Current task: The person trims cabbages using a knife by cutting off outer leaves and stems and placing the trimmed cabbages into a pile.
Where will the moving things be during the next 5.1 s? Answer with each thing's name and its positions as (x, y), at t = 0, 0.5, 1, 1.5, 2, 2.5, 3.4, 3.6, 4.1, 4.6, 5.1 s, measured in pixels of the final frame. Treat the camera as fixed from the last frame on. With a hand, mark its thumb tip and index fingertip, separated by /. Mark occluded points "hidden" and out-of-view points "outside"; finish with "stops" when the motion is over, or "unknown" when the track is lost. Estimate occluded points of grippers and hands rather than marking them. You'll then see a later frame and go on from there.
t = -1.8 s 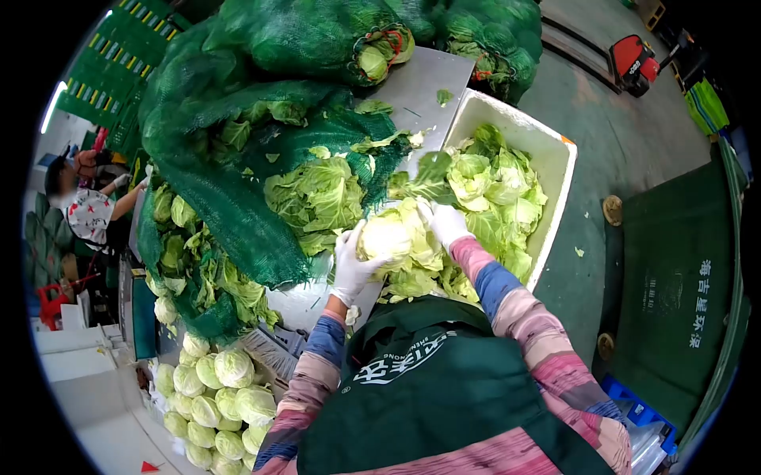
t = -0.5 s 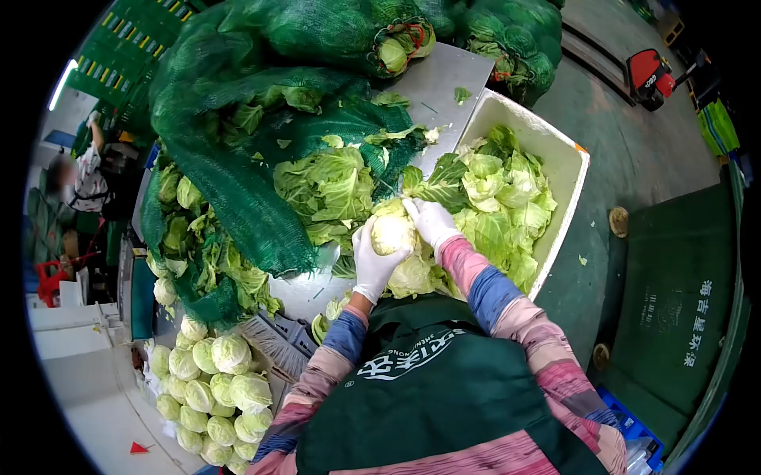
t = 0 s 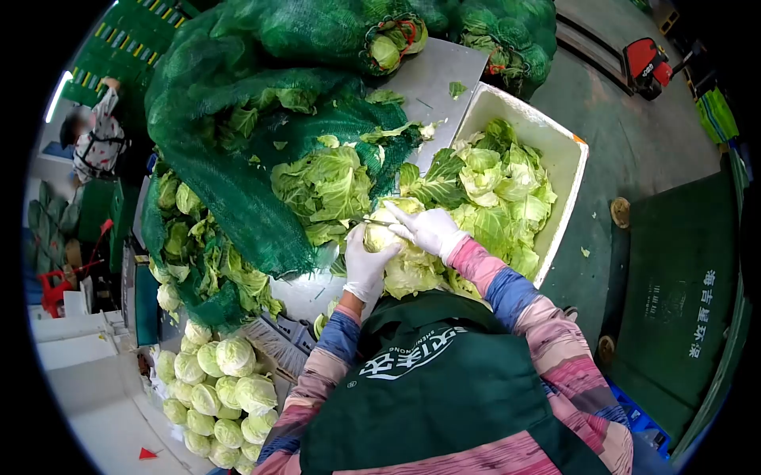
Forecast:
knife: (380, 222) (388, 205) (396, 187) (404, 169) (357, 216) (441, 168) (362, 229) (340, 279) (302, 292) (271, 319) (282, 275)
pale cabbage: (382, 236) (383, 240) (382, 254) (372, 244) (362, 223) (354, 222) (258, 269) (208, 313) (206, 326) (171, 301) (171, 301)
large trimmed cabbage: (235, 357) (235, 357) (235, 357) (235, 357) (235, 357) (235, 357) (235, 357) (235, 357) (235, 357) (235, 342) (197, 321)
left hand: (397, 246)/(366, 221) (386, 267)/(356, 233) (395, 269)/(357, 238) (370, 269)/(354, 229) (347, 227)/(351, 203) (322, 228)/(374, 209) (209, 287)/(217, 279) (190, 314)/(171, 321) (186, 335)/(165, 337) (235, 347)/(208, 341) (191, 321)/(168, 321)
right hand: (393, 229)/(387, 199) (403, 202)/(416, 188) (363, 233)/(402, 200) (384, 215)/(394, 193) (367, 263)/(367, 185) (430, 211)/(449, 165) (366, 261)/(371, 245) (346, 292)/(349, 280) (308, 305)/(303, 291) (274, 322)/(270, 312) (290, 288)/(290, 276)

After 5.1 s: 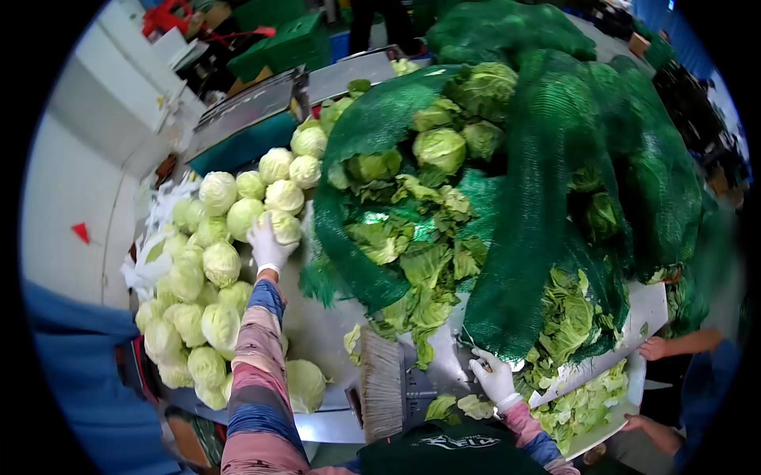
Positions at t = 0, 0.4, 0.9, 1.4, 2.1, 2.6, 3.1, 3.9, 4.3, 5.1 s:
knife: (471, 344) (506, 339) (509, 336) (508, 334) (589, 385) (592, 379) (601, 348) (577, 360) (565, 365) hidden
large trimmed cabbage: (281, 229) (261, 211) stops
leafy green cabbage: (373, 167) (377, 164) (366, 174) (436, 270) (558, 342) (557, 343) (545, 366) (554, 359) (530, 374) (504, 372)
left hand: (297, 245)/(269, 213) (382, 176)/(345, 155) (374, 161)/(358, 165) (428, 296)/(430, 259) (569, 380)/(575, 357) (559, 394)/(569, 362) (546, 400)/(561, 342) (562, 388)/(565, 336) (533, 409)/(530, 362) (517, 386)/(496, 370)
right hand: (471, 365)/(475, 353) (502, 356)/(504, 347) (507, 351)/(508, 345) (505, 350)/(503, 343) (576, 395)/(577, 388) (582, 385)/(601, 367) (590, 366)/(597, 363) (572, 373)/(569, 370) (561, 383)/(570, 362) (583, 355)/(597, 330)

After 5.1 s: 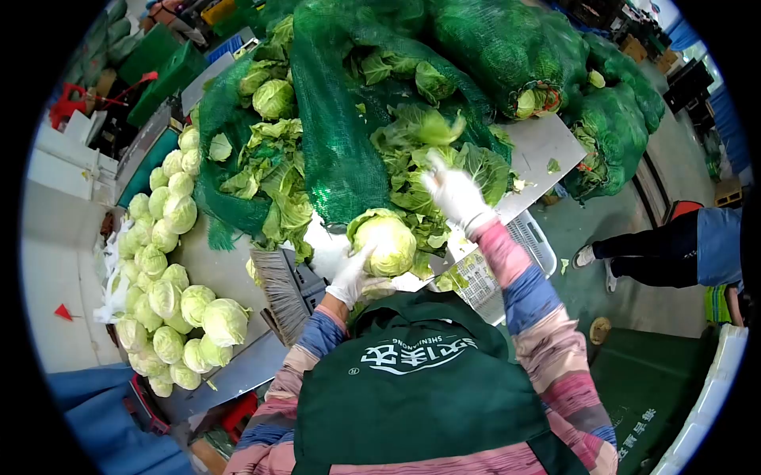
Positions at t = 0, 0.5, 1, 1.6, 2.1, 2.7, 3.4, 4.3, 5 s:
knife: hidden hidden (400, 205) (403, 202) (405, 201) (388, 214) (416, 221) (393, 218) hidden
leafy green cabbage: (383, 243) (383, 237) (387, 238) (368, 244) (366, 250) (365, 261) (394, 235) (393, 236) (377, 240)
left hand: (376, 241)/(366, 241) (397, 251)/(359, 229) (399, 263)/(363, 223) (368, 259)/(345, 238) (364, 272)/(342, 244) (360, 261)/(358, 252) (405, 260)/(372, 212) (401, 258)/(371, 214) (375, 269)/(350, 228)
right hand: (422, 181)/(433, 156) (408, 245)/(414, 222) (409, 210)/(415, 201) (374, 240)/(403, 206) (394, 227)/(408, 209) (386, 239)/(394, 234) (410, 226)/(422, 220) (403, 225)/(407, 201) (410, 215)/(437, 196)

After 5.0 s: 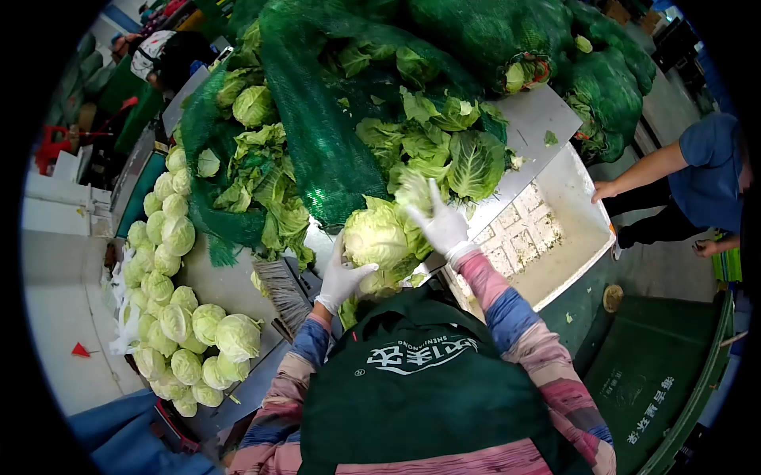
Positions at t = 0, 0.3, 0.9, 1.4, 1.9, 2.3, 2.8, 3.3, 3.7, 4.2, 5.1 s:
knife: hidden hidden hidden hidden (444, 200) (498, 203) (442, 205) (435, 208) (466, 204) (485, 184) hidden
leafy green cabbage: (376, 239) (374, 238) (363, 240) (414, 217) (426, 213) (410, 221) (405, 212) (406, 217) (402, 222) (413, 211) (313, 210)
left hand: (378, 269)/(347, 229) (381, 271)/(355, 230) (356, 244)/(365, 238) (430, 251)/(401, 201) (438, 245)/(421, 188) (418, 251)/(400, 200) (430, 238)/(393, 193) (432, 246)/(395, 199) (420, 245)/(397, 208) (399, 229)/(428, 212) (269, 225)/(311, 203)
right hand: (406, 210)/(432, 185) (382, 224)/(403, 202) (398, 241)/(394, 221) (511, 214)/(528, 203) (451, 220)/(463, 197) (497, 200)/(499, 198) (448, 227)/(461, 205) (440, 228)/(456, 210) (471, 217)/(471, 214) (490, 209)/(480, 202) (440, 255)/(436, 249)

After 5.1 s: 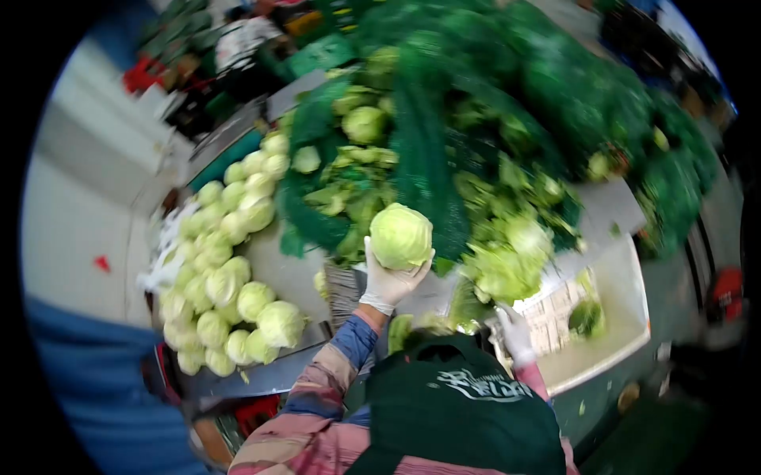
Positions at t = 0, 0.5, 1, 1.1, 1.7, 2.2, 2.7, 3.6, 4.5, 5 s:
knife: hidden hidden hidden hidden (496, 276) hidden hidden (541, 279) (523, 278) (512, 278)
leafy green cabbage: (401, 236) (237, 229) (212, 206) stops
round green cabbage: (364, 123) (364, 123) (364, 123) (364, 123) (364, 126) (386, 184) (492, 302) (524, 276) (538, 286) (491, 284)
bunch of pale cabbage leaves: (509, 261) (509, 261) (509, 261) (509, 261) (518, 270) (597, 333) (585, 329) stops
left hand: (366, 235)/(409, 230) (213, 236)/(226, 229) (308, 154)/(321, 158) (341, 138)/(341, 148) (371, 122)/(345, 124) (353, 180)/(376, 176) (522, 274)/(526, 246) (526, 291)/(515, 241) (538, 308)/(535, 257) (494, 286)/(474, 257)
right hand: (500, 309)/(497, 303) (493, 311)/(492, 307) (475, 313)/(477, 306) (479, 315)/(482, 309) (491, 292)/(497, 288) (570, 309)/(578, 306) (525, 296)/(518, 299) (539, 301)/(544, 298) (543, 299)/(541, 301) (512, 295)/(524, 279)

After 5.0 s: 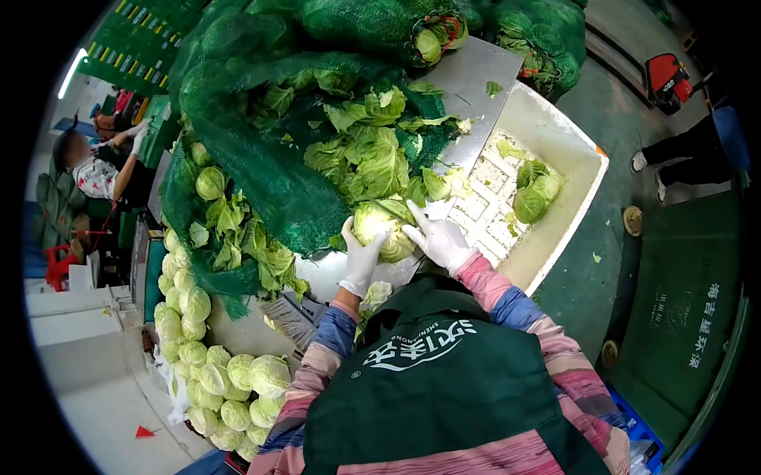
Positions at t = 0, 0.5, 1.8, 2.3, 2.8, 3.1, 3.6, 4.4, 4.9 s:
knife: (396, 213) hidden (436, 208) (398, 215) (410, 203) (386, 215) (435, 164) (447, 194) (443, 196)
round green cabbage: (384, 230) (393, 231) (381, 236) (386, 231) (387, 227) (385, 224) (389, 232) (383, 231) (411, 215)
left hand: (386, 231)/(355, 217) (400, 240)/(369, 218) (377, 246)/(362, 233) (392, 231)/(394, 227) (390, 232)/(376, 225) (397, 228)/(373, 222) (387, 249)/(375, 235) (374, 242)/(379, 236) (422, 235)/(388, 195)
right hand: (405, 229)/(412, 203) (405, 202)/(406, 187) (438, 206)/(443, 203) (406, 231)/(416, 202) (423, 216)/(427, 188) (408, 226)/(400, 193) (435, 182)/(451, 165) (434, 211)/(440, 199) (435, 209)/(444, 199)

